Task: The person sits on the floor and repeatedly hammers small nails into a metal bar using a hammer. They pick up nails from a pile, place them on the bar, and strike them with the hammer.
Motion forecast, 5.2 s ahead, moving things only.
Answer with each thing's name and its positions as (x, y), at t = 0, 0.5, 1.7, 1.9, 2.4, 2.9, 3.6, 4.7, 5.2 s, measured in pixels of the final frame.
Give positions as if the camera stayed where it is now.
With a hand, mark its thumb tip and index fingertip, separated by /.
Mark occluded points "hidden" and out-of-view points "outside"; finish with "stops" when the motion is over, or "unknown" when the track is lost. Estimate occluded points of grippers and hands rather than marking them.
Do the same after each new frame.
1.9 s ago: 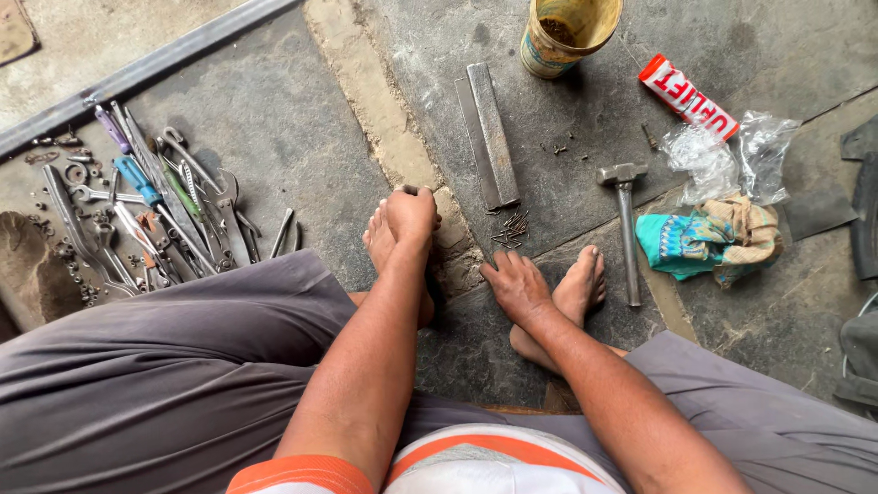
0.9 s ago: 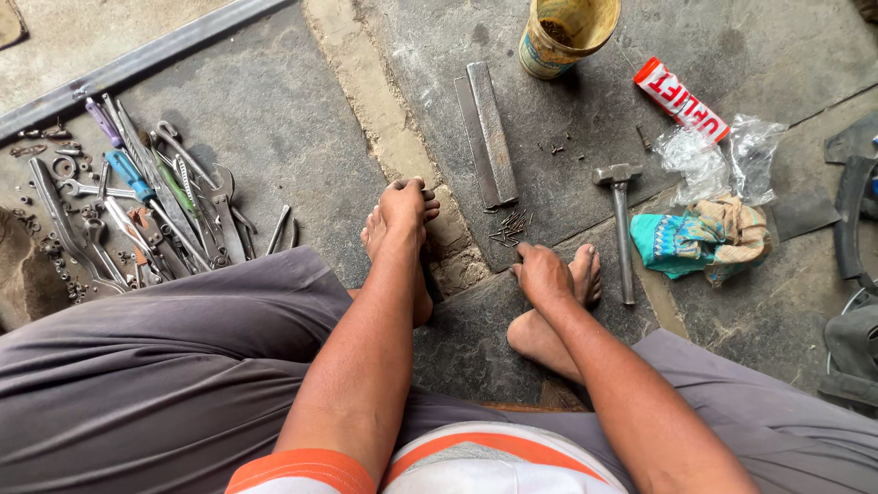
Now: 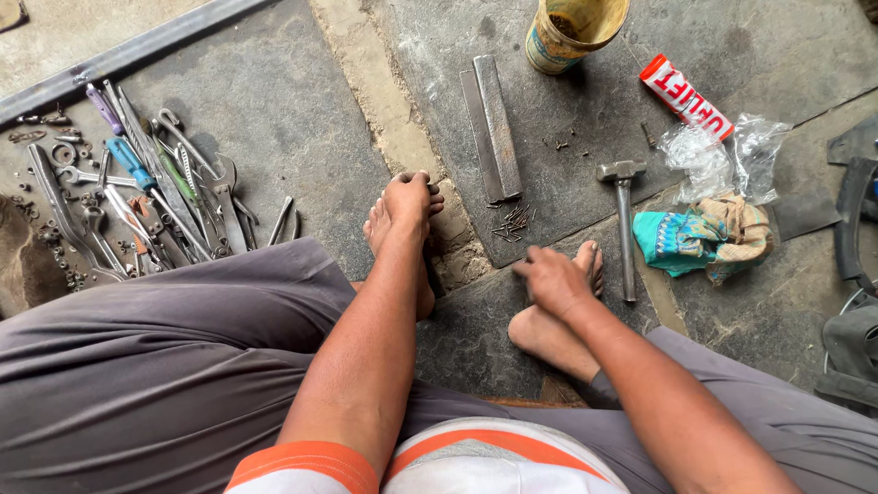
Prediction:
left hand: (420, 174)/(425, 178) (422, 175)/(425, 179) (482, 218)/(485, 210) (489, 223)/(495, 213) (490, 218)/(493, 213) (472, 208)/(475, 206) (464, 202)/(471, 202) (468, 196)/(473, 198) (514, 165)/(468, 133)
right hand: (533, 278)/(515, 266) (537, 266)/(535, 259) (505, 248)/(539, 218) (515, 229)/(543, 206) (522, 228)/(539, 203) (506, 230)/(510, 209) (508, 221)/(509, 210) (524, 225)/(519, 212) (610, 163)/(620, 146)

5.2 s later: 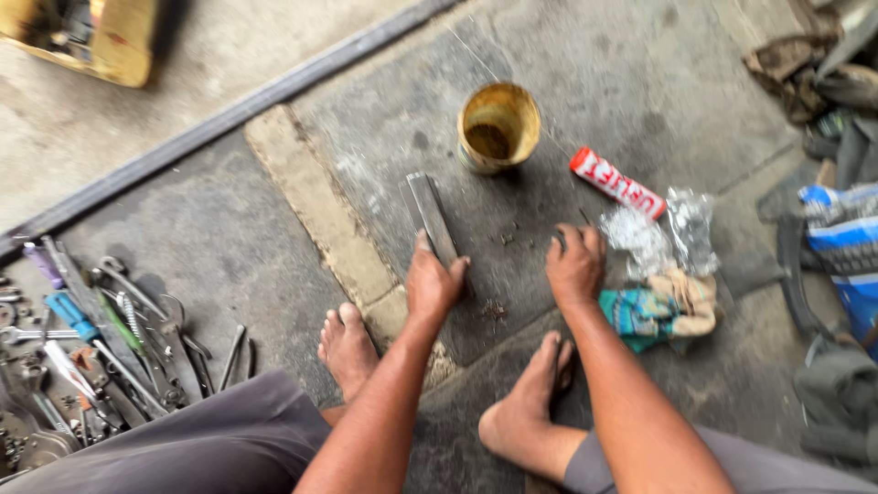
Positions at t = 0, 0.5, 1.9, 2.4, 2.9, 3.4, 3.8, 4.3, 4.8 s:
small nail: hidden hidden hidden hidden hidden hidden (480, 215) (442, 230) (440, 239)
left hand: (464, 256)/(418, 230) (451, 259)/(411, 230) (389, 205)/(424, 222) (436, 213)/(456, 218) (411, 235)/(409, 239) (422, 236)/(426, 237) (418, 224)/(425, 226) (411, 224)/(426, 217) (409, 222)/(423, 216)
right hand: (553, 241)/(558, 226) (514, 241)/(512, 217) (401, 228)/(376, 224) (497, 200)/(502, 191) (574, 231)/(578, 224) (522, 223)/(524, 207) (480, 220)/(480, 215) (442, 240)/(444, 230) (516, 240)/(533, 220)

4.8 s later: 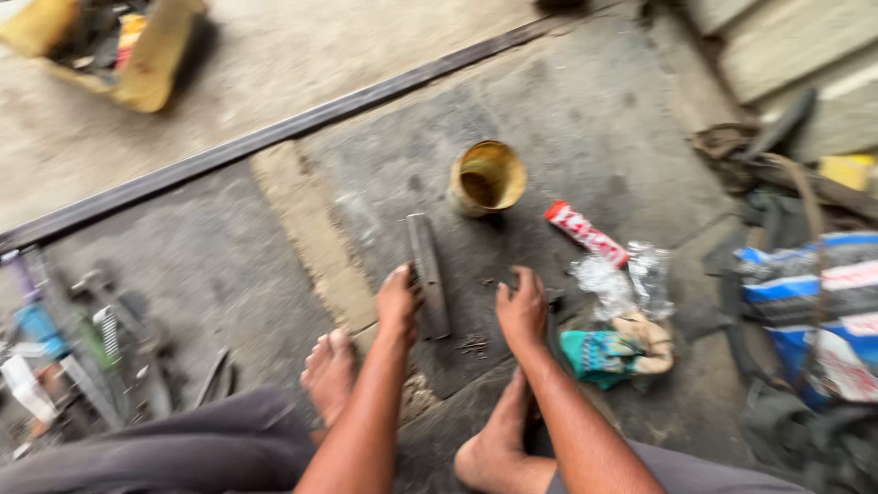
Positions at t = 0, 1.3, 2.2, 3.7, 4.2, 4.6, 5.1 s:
steel hammer: (554, 313) (433, 291) (443, 300) (468, 301) (478, 301) (538, 317) (543, 332)
left hand: (404, 266)/(415, 261) (395, 266)/(418, 264) (406, 270)/(424, 267) (423, 273)/(426, 263) (434, 281)/(425, 274) stops
right hand: (502, 285)/(516, 268) (444, 311)/(456, 286) (452, 315)/(462, 298) (462, 307)/(475, 303) (471, 309)/(481, 302) (526, 320)/(533, 324) (508, 301)/(521, 297)

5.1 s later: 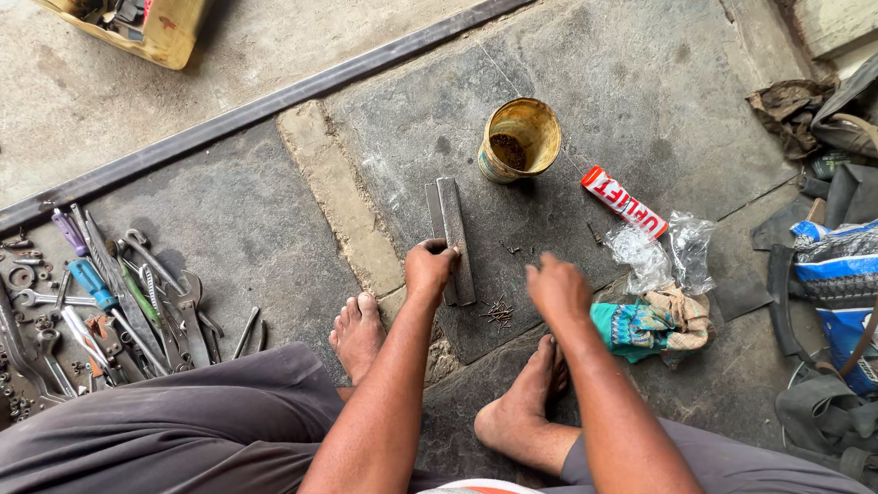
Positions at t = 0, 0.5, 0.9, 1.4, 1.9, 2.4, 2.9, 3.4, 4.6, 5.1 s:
small nail: hidden hidden hidden hidden hidden hidden hidden hidden (535, 248) (470, 240)
left hand: (456, 251)/(448, 245) (441, 244)/(449, 243) (442, 245)/(451, 244) (432, 241)/(450, 243) (425, 237)/(449, 243) (424, 241)/(450, 247) (415, 206)/(444, 206) (532, 107)/(527, 91) (433, 200)/(432, 200) (404, 222)/(426, 227)
right hand: (529, 272)/(543, 268) (463, 265)/(459, 255) (470, 269)/(467, 260) (475, 270)/(473, 256) (467, 277)/(457, 246) (468, 269)/(463, 240) (503, 262)/(502, 244) (554, 243)/(555, 228) (537, 255)/(542, 242) (476, 243)/(478, 236)

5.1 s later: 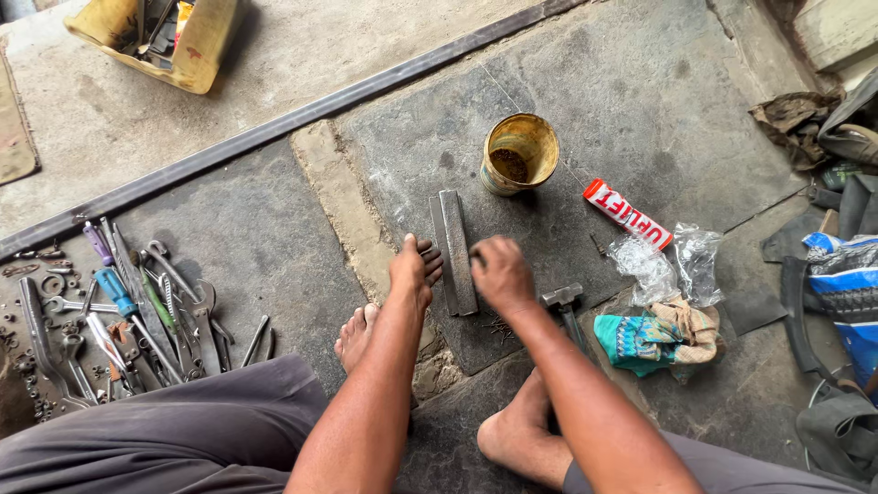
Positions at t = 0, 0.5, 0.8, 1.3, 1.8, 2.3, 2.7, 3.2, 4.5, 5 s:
steel hammer: (572, 327) (572, 327) (568, 315) (562, 298) (476, 274) (470, 269) (492, 253) (503, 278) (500, 284) (500, 286)
left hand: (409, 237)/(432, 242) (423, 236)/(444, 244) (427, 236)/(446, 245) (429, 235)/(449, 246) (427, 233)/(451, 244) (431, 232)/(450, 244) (437, 237)/(449, 244) (453, 260)/(452, 251) (457, 246)/(453, 254) (464, 253)/(450, 259)
right hand: (478, 258)/(481, 251) (456, 265)/(460, 245) (534, 283)/(558, 268) (558, 308)/(572, 295) (480, 288)/(491, 263) (477, 294)/(491, 271) (483, 268)/(500, 244) (493, 286)/(505, 271) (492, 291)/(501, 288) (492, 293)/(501, 289)

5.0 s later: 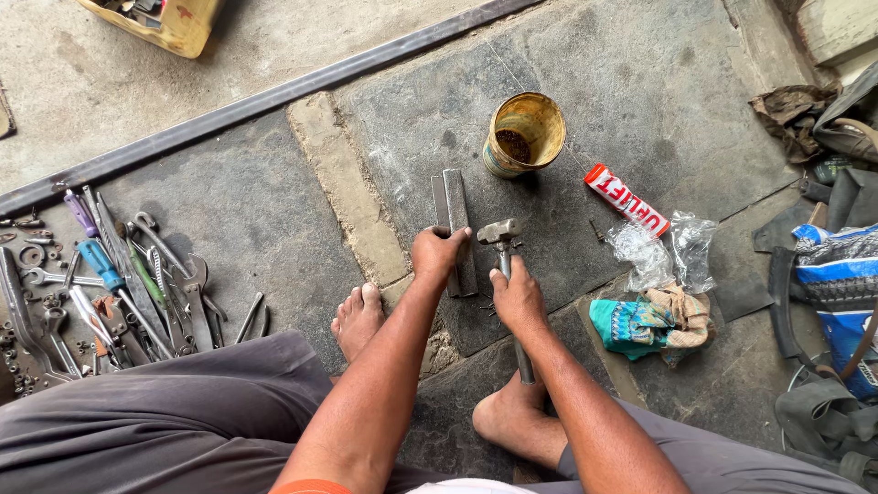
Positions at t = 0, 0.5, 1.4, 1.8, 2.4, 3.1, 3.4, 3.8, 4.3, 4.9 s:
steel hammer: (505, 266) (504, 266) (507, 268) (539, 267) (583, 290) (576, 298) stops
left hand: (468, 233)/(453, 239) (460, 241)/(454, 236) (455, 227)/(449, 236) (462, 240)/(454, 235) (461, 238)/(452, 237) (453, 240)/(451, 237) (442, 231)/(450, 239) stops
right hand: (495, 274)/(504, 270) (493, 274)/(503, 270) (496, 266)/(504, 267) (526, 265)/(531, 265) (570, 284)/(572, 287) (473, 258)/(474, 247) (461, 253)/(461, 239) (470, 246)/(474, 246) (471, 256)/(471, 254) (477, 245)/(473, 242)

